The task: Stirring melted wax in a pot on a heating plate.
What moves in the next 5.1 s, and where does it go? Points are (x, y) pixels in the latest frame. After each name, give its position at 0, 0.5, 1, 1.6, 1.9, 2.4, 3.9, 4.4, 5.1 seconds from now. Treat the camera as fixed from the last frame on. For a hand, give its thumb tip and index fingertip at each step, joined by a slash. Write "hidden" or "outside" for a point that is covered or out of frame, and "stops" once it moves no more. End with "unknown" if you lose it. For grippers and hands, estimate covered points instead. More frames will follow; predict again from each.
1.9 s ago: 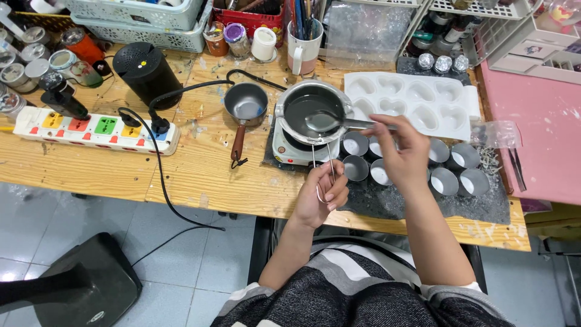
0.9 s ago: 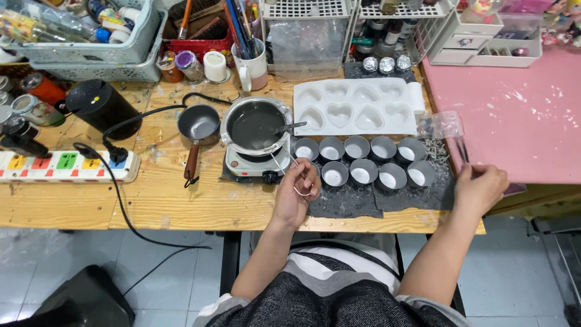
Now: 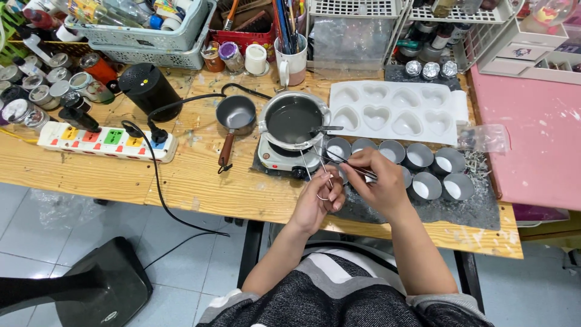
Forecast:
metal spoon: (322, 129) (322, 129) (322, 129) (322, 129) (322, 129) (322, 129) (316, 126) (317, 113) (321, 121)
black tweezers: (350, 165) (347, 161) (516, 191) (516, 180) (505, 167) (488, 171) stops
left hand: (325, 174)/(337, 176) (324, 175)/(335, 179) (322, 175)/(329, 183) (322, 177)/(329, 184) (322, 177)/(331, 184) (322, 177)/(330, 184) (298, 169)/(321, 181) (298, 168)/(320, 180) (294, 160)/(304, 166)
right hand: (344, 166)/(356, 162) (349, 162)/(363, 161) (509, 186)/(524, 199) (511, 180)/(520, 188) (503, 172)/(512, 175) (504, 171)/(515, 168) (338, 114)/(327, 118) (333, 107)/(326, 107) (341, 103)/(330, 112)

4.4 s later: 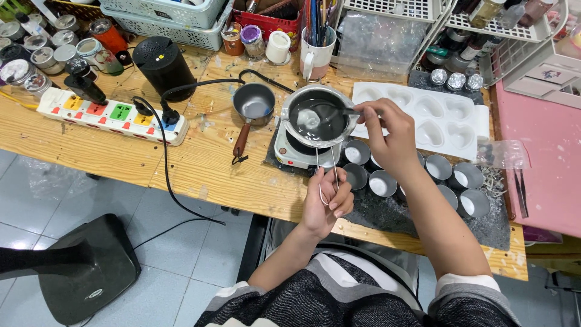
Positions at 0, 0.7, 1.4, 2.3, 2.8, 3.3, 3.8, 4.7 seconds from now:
metal spoon: (348, 112) (346, 120) (354, 101) (341, 117) (346, 115) (345, 121) (351, 108) (345, 119)
left hand: (319, 167)/(342, 183) (316, 158)/(326, 165) (287, 158)/(282, 153) (280, 153)/(271, 132) (285, 156)/(273, 139) (289, 159)/(277, 144) (289, 161)/(276, 145) (291, 163)/(278, 145)
right hand: (368, 108)/(360, 107) (371, 104)/(358, 112) (376, 98)/(370, 98) (370, 98)/(358, 103) (361, 114)/(357, 116) (374, 108)/(361, 112) (366, 113)/(360, 110) (382, 106)/(367, 111)

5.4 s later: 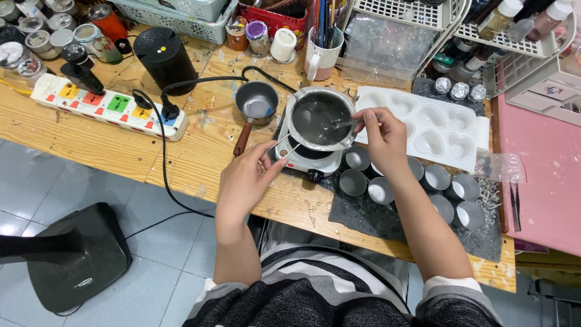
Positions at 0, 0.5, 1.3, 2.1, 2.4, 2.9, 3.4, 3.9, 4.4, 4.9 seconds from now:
metal spoon: (349, 123) (356, 115) (347, 122) (342, 122) (345, 126) (342, 131) (338, 133) (337, 138) (334, 140) (332, 143)
right hand: (366, 113)/(356, 116) (381, 104)/(366, 109) (365, 112)/(354, 116) (373, 108)/(359, 114) (373, 117)/(361, 121) (363, 127)/(356, 129) (357, 136)/(350, 136) (352, 143)/(349, 143) (345, 151)/(343, 146) (344, 159)/(341, 155)

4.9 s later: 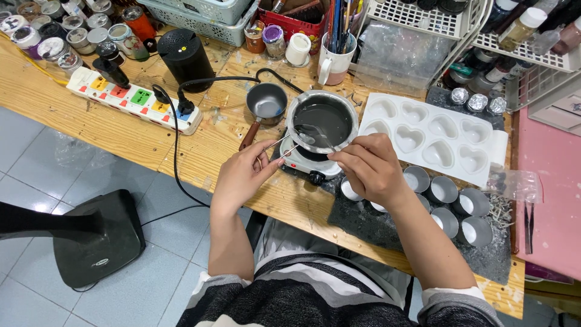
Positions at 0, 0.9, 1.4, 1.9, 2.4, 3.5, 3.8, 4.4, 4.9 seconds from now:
metal spoon: (327, 143) (344, 121) (339, 127) (341, 127) (348, 127) (331, 154) (348, 144) (396, 149) (536, 219)
left hand: (283, 164)/(275, 143) (284, 163)/(276, 143) (283, 164)/(275, 143) (283, 164)/(275, 142) (283, 165)/(275, 143) (283, 165)/(275, 145) (284, 165)/(277, 145) (289, 177)/(280, 153) (307, 179)/(298, 158)
right hand: (339, 159)/(334, 155) (375, 116)/(363, 119) (364, 131)/(356, 133) (366, 122)/(356, 125) (384, 111)/(370, 118) (344, 175)/(341, 172) (376, 149)/(366, 149) (451, 155)/(434, 154) (548, 238)/(538, 233)

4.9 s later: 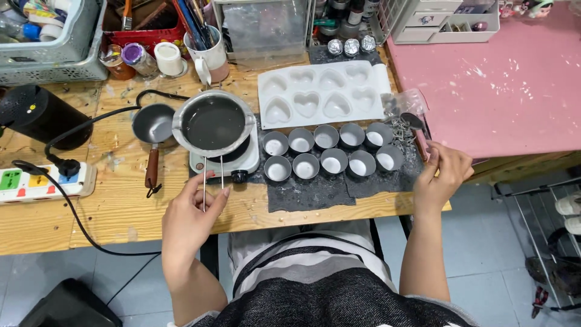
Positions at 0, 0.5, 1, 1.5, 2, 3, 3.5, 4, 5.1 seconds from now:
steel melting pot with wire handle: (213, 124) (211, 125) (216, 131) (218, 133) stops
metal spoon: (426, 137) (363, 122) (232, 127) (241, 137) (234, 122) (249, 126) (245, 123) (238, 112) (249, 133)
left hand: (229, 193)/(213, 176) (229, 187)/(236, 176) (240, 190)/(254, 183) (243, 190)/(257, 186) stops
right hand: (438, 148)/(432, 148) (405, 135)/(392, 132) (239, 134)/(234, 130) (263, 120)/(254, 128) (249, 116)/(245, 115) (277, 105)/(266, 114) (256, 111)/(249, 114) (262, 100)/(255, 104) (256, 124)/(252, 129)

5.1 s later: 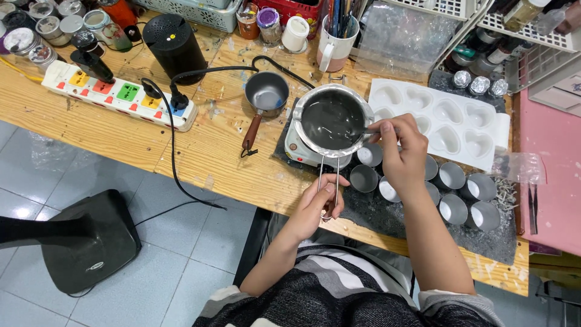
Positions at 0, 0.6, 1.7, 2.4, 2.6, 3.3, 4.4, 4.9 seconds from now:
metal spoon: (368, 132) (366, 119) (374, 122) (360, 131) (358, 130) (363, 129) (361, 132) (371, 122)
right hand: (381, 125)/(372, 128) (395, 119)/(385, 120) (419, 117)/(402, 121) (392, 118)/(378, 123) (397, 118)/(381, 123) (386, 120)/(372, 122) (394, 120)/(378, 126) (416, 121)/(400, 124)

